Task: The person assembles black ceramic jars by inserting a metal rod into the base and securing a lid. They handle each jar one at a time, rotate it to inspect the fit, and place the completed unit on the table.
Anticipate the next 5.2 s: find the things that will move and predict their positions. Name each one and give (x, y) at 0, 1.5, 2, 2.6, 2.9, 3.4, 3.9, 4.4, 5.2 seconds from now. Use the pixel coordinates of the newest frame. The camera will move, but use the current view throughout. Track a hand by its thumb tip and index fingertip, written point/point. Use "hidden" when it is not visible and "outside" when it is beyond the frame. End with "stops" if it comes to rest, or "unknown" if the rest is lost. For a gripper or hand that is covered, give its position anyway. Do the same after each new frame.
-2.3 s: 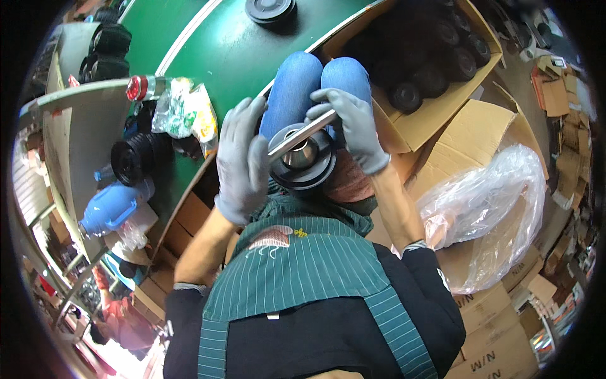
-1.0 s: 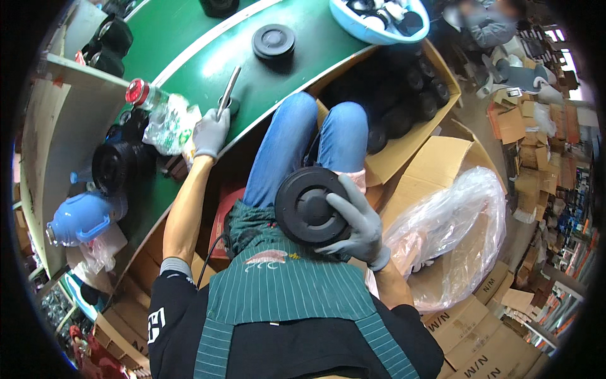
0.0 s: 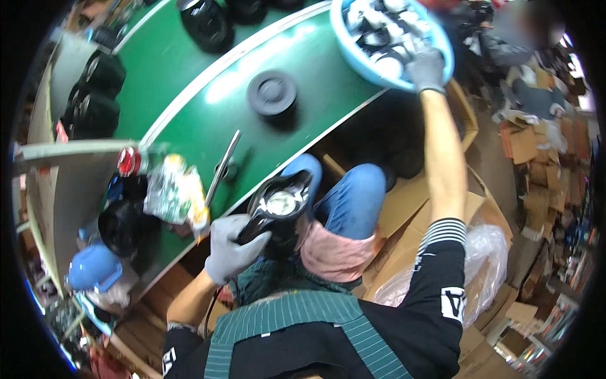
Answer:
glossy black jug: (281, 216) (308, 252) (305, 249) (308, 253) (305, 256) (268, 221) (165, 47) (169, 50) (169, 50)
black and white screw lid: hidden (362, 290) (353, 292) (354, 272) (345, 299) (313, 266) (144, 30) stops
glossy black jug: hidden hidden hidden hidden hidden hidden (94, 77) (97, 66) (57, 51)
left hand: (269, 235)/(256, 234) (320, 275)/(307, 267) (317, 273)/(307, 265) (319, 277)/(309, 269) (321, 278)/(311, 275) (284, 249)/(271, 246) (176, 49)/(179, 51) (121, 75)/(115, 71) (81, 63)/(75, 47)
right hand: (413, 60)/(410, 38) (357, 272)/(368, 230) (362, 268)/(355, 242) (363, 256)/(363, 246) (351, 272)/(355, 248) (372, 198)/(336, 223) (358, 198)/(328, 210) (362, 199)/(329, 215) (324, 199)/(302, 191)

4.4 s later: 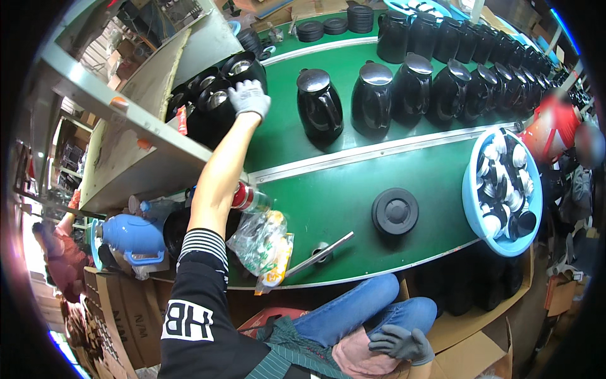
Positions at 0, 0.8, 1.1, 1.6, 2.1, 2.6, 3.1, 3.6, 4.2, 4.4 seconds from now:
glossy black jug: (245, 75) (232, 45) outside (333, 365) (288, 310) (292, 299) (293, 355) (311, 371) (308, 373) outside
round black base cap: (395, 210) (395, 210) (395, 210) (395, 210) (395, 210) (387, 227) (339, 354) (375, 353) (369, 361) (371, 369)
left hand: (260, 95)/(255, 86) (238, 67)/(238, 43) (267, 285)/(288, 288) (288, 300)/(297, 274) (281, 295)/(305, 281) (279, 285)/(302, 276) (289, 295)/(316, 299) (292, 317)/(302, 305) (292, 314)/(301, 304) (297, 318)/(306, 305)
right hand: (416, 329)/(381, 329) (394, 324)/(377, 305) (329, 326)/(324, 313) (342, 372)/(365, 376) (373, 287)/(382, 270) (364, 251)/(395, 212) outside/(326, 354) (383, 360)/(368, 324) (367, 360)/(375, 329) (370, 373)/(387, 331)

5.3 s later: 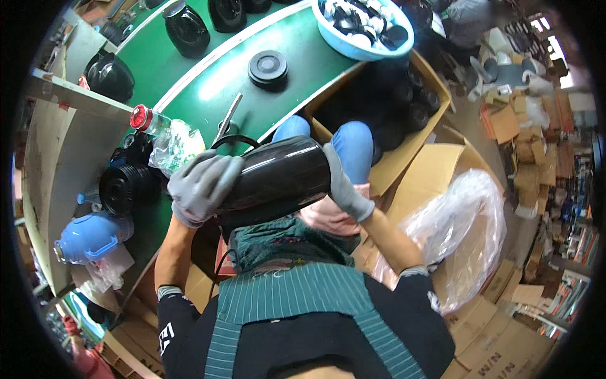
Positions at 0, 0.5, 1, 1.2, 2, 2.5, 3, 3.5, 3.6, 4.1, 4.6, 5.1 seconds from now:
metal T-handle socket wrench: (227, 121) (227, 121) (227, 121) (227, 121) (227, 121) (227, 121) (227, 121) (227, 121) (227, 121) (227, 115) (304, 139) (315, 154)
glossy black jug: (273, 180) (258, 167) (271, 168) (272, 174) (335, 176) (331, 182) (295, 175) (308, 163) (314, 164) (301, 196) (305, 191) (305, 208)
round black base cap: (324, 167) (325, 160) (332, 160) (340, 166) hidden hidden (349, 184) (358, 165) (357, 158) (304, 187) (307, 178) (308, 196)
left hand: (232, 181)/(239, 157) (229, 172)/(233, 157) (232, 163)/(230, 138) (236, 165)/(236, 150) (283, 196)/(315, 149) (279, 202)/(289, 143) (238, 148)/(255, 137) (262, 150)/(262, 138) (271, 157)/(282, 148) (234, 130)/(218, 112) (293, 154)/(299, 127) (316, 175)/(314, 135)
right hand: (326, 153)/(301, 142) (331, 223)/(332, 128) (337, 152)/(322, 124) (346, 200)/(341, 122) (362, 157)/(342, 146) (375, 169)/(378, 139) (334, 224)/(355, 146) (366, 162)/(357, 134) (367, 173)/(360, 134) (299, 223)/(321, 168) (301, 207)/(349, 161) (338, 120)/(318, 113)

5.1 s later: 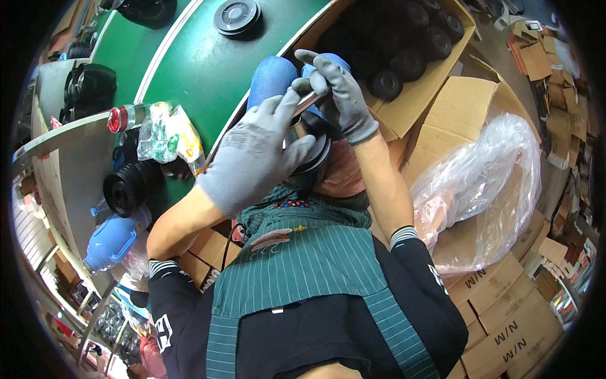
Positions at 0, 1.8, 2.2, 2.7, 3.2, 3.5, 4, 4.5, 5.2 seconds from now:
metal T-handle socket wrench: (297, 111) (306, 153) (295, 175) (292, 152) (290, 134) (288, 132) (284, 152) (293, 165) (205, 71)
round black base cap: (312, 144) (312, 144) (312, 144) (312, 144) (312, 144) (312, 144) (312, 144) (312, 144) (307, 157)
left hand: (301, 139)/(289, 88) (390, 101)/(387, 126) (243, 84)/(239, 50) (311, 159)/(278, 158) (299, 166)/(260, 172) (313, 155)/(269, 166) (287, 167)/(249, 160) (287, 172)/(272, 138) (215, 79)/(207, 90)
right hand: (323, 60)/(297, 55) (280, 239)/(268, 218) (340, 59)/(267, 64) (310, 47)/(261, 50) (322, 74)/(288, 78) (299, 67)/(279, 72) (341, 94)/(343, 127) (353, 183)/(352, 202) (307, 198)/(317, 139)

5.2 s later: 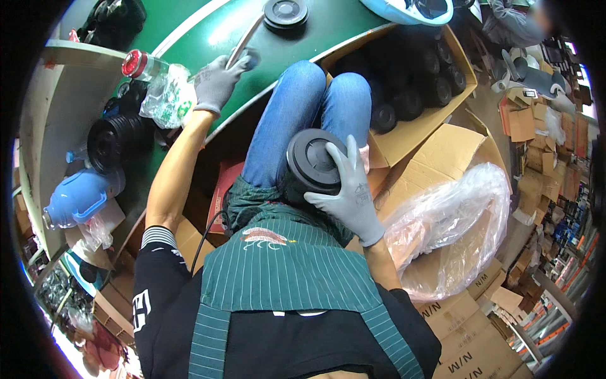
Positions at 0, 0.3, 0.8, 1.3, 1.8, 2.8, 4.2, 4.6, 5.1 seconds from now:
metal T-handle socket wrench: (242, 49) (227, 51) (227, 56) stops
glossy black jug: (314, 169) (314, 187) (312, 122) (259, 52) outside outside outside stops
round black base cap: (318, 160) (314, 185) hidden hidden hidden hidden hidden hidden hidden
glossy black jug: (118, 21) (118, 21) (118, 21) (118, 21) (118, 21) (118, 21) (288, 94) (248, 94) (222, 131)
left hand: (251, 61)/(234, 69) (233, 62)/(215, 71) (276, 165)/(245, 112) (235, 74)/(216, 37) outside outside (246, 117)/(242, 76) (213, 94)/(232, 89) (224, 116)/(240, 113)
right hand: (309, 198)/(335, 145) (309, 228)/(325, 189) (379, 115)/(349, 103) (336, 59)/(305, 64) (384, 89)/(358, 76) (383, 90)/(355, 77) (338, 113)/(347, 87) (320, 100)/(313, 75) (365, 63)/(371, 54)

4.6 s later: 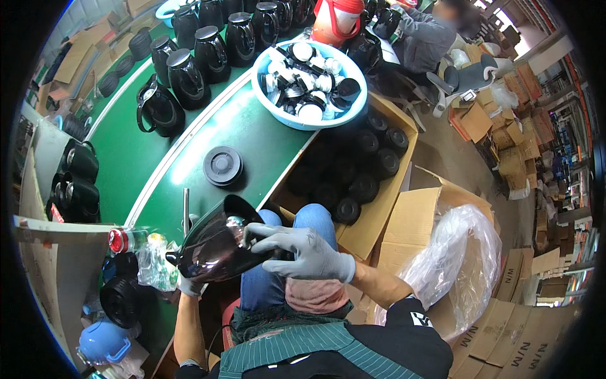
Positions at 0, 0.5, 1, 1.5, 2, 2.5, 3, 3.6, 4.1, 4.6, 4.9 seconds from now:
glossy black jug: (220, 242) (210, 271) (221, 260) (243, 269) (247, 261) (260, 268) (263, 281) (270, 296) (262, 282) (270, 271) (259, 280)
round black base cap: (223, 165) (223, 165) (220, 158) (262, 262) (283, 259) (302, 278) (298, 304) (297, 322) (304, 288) (319, 270) (291, 307)
left hand: (190, 252)/(204, 242) (207, 268)/(219, 262) (198, 264)/(217, 246) (245, 279)/(250, 256) (220, 274)/(215, 256) (232, 279)/(223, 263) (232, 279)/(249, 267) (265, 290)/(276, 271) (233, 292)/(223, 271) (230, 288)/(226, 269) (248, 293)/(254, 263)
right hand: (270, 266)/(257, 248) (304, 185)/(307, 171) (224, 185)/(214, 147) (282, 300)/(249, 250) (300, 283)/(285, 233) (300, 277)/(290, 234) (297, 325)/(284, 278) (301, 327)/(282, 316) (316, 304)/(297, 241) (317, 257)/(298, 239) (296, 339)/(274, 278)

